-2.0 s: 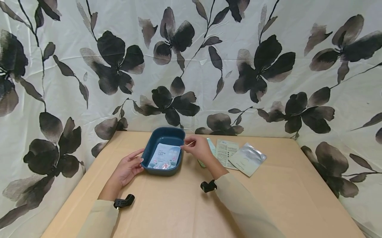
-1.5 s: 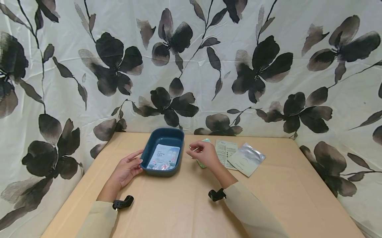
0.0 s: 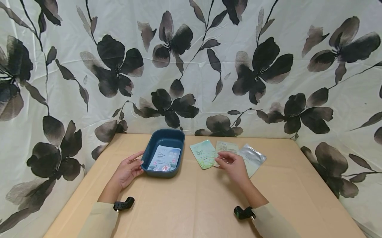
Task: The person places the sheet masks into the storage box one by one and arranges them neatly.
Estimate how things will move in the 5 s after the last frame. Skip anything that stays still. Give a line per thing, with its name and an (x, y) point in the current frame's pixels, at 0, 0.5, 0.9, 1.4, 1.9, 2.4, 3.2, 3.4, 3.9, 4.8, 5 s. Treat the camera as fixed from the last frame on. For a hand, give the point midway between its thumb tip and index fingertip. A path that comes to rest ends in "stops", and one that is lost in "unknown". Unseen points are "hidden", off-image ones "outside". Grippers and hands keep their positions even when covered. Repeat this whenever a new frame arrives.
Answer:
right hand: (216, 158) (228, 157) (240, 155) (251, 152) (257, 151) (260, 153) (258, 157) stops

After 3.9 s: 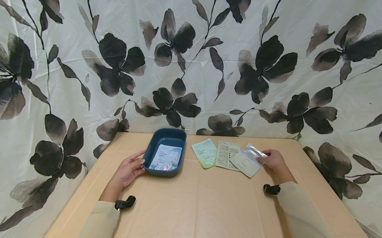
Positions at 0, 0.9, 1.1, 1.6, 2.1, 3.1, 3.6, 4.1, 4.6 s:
silver and cream sheet mask packet: (248, 160) (248, 161) (248, 160) (248, 160) (247, 161) (244, 164) (239, 166) (235, 168) (227, 171)
right hand: (260, 157) (261, 156) (261, 156) (261, 156) (261, 156) (258, 156) (253, 156) (247, 158) (239, 158)

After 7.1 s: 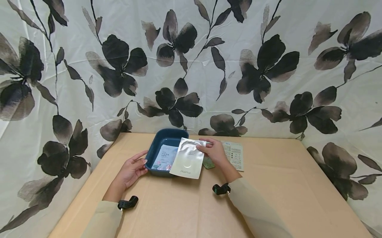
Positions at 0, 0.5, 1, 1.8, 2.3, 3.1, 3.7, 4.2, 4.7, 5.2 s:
silver and cream sheet mask packet: (189, 158) (182, 153) (177, 150) (170, 150) (168, 152) (168, 153) (168, 153) (167, 157) stops
right hand: (197, 143) (191, 139) (185, 136) (177, 135) (174, 138) (175, 139) (175, 141) (176, 142) (180, 144) (192, 146)

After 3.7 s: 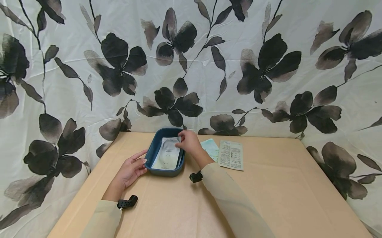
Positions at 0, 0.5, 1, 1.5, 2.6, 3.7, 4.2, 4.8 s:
right hand: (175, 141) (175, 141) (180, 144) (191, 146) (217, 150) (237, 144) stops

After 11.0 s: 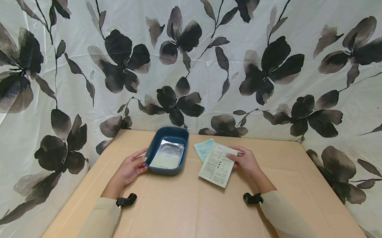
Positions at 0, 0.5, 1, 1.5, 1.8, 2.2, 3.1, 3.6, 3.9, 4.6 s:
pale sheet mask packet with printed text: (218, 165) (213, 165) (206, 164) (197, 162) (193, 161) (186, 158) (175, 150) (170, 147) (170, 148) (168, 150)
right hand: (227, 152) (222, 151) (215, 150) (206, 148) (202, 146) (194, 142) (184, 134) (178, 133) (176, 133) (173, 137)

